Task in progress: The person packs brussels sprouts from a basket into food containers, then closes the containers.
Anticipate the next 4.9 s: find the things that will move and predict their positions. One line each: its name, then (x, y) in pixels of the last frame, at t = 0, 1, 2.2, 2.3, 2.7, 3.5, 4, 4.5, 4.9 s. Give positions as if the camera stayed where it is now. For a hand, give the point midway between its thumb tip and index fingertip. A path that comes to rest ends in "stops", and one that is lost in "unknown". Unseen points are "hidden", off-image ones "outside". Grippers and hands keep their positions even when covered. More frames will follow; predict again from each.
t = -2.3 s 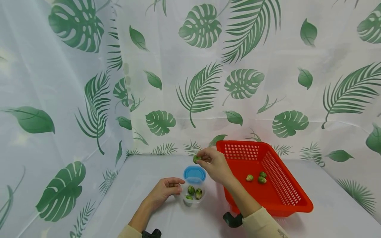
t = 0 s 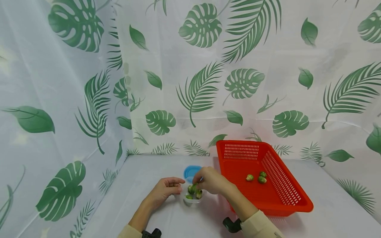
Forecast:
small green brussels sprout: (195, 187) (195, 194) (195, 196) stops
right hand: (200, 186) (200, 192) (200, 191) (200, 191) (200, 189) (199, 177) (200, 171) (202, 162) (206, 155)

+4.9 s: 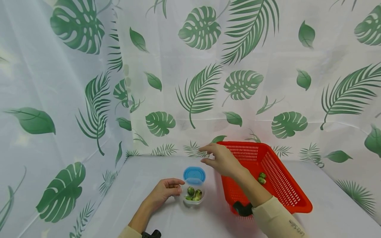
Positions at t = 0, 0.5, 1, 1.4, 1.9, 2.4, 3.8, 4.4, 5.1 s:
right hand: (206, 156) (211, 152) (218, 149) (223, 148) (229, 147) (236, 148) (242, 158) (246, 162) (247, 168)

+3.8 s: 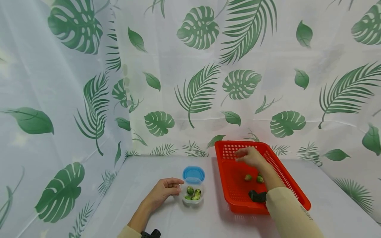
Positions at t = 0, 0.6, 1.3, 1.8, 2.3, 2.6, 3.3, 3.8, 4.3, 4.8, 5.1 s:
pale green brussels sprout: (248, 178) (248, 178) (248, 178) (248, 178) (248, 178) (248, 178) (247, 177) (245, 176) (243, 174) (242, 171) (241, 167)
right hand: (241, 157) (245, 161) (246, 167) (246, 169) (246, 170) (247, 173) (247, 176) (247, 176) (246, 173) (244, 169) (243, 165)

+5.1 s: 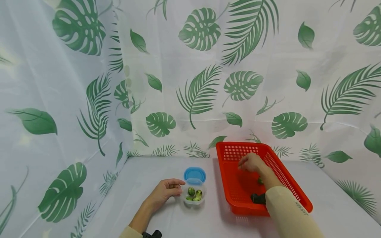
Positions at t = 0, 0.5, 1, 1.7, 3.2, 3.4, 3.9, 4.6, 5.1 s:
pale green brussels sprout: (242, 168) (242, 159) (240, 151) (232, 143) (215, 139) (213, 140) (207, 144) (200, 152) (197, 156)
right hand: (245, 166) (244, 158) (243, 150) (236, 141) (219, 139) (217, 140) (211, 145) (204, 152) (202, 156)

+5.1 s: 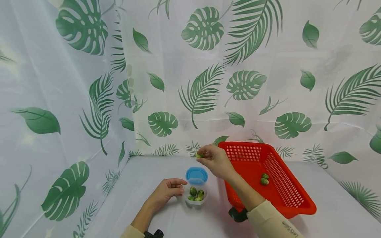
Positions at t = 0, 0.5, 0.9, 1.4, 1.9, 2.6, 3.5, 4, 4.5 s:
pale green brussels sprout: (199, 156) (195, 161) (194, 165) (194, 173) (194, 179) (193, 185) (193, 190) (192, 190) (191, 192)
right hand: (204, 156) (200, 162) (199, 166) (198, 173) (198, 179) (198, 184) (198, 189) stops

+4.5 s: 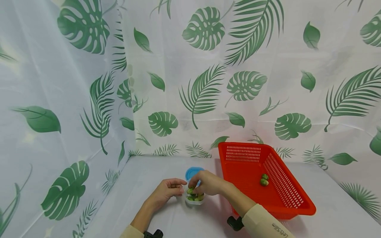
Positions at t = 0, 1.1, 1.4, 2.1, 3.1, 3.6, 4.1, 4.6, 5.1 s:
right hand: (197, 190) (197, 187) (196, 185) (194, 175) (199, 154) (205, 149) (214, 145) (226, 143) (231, 143)

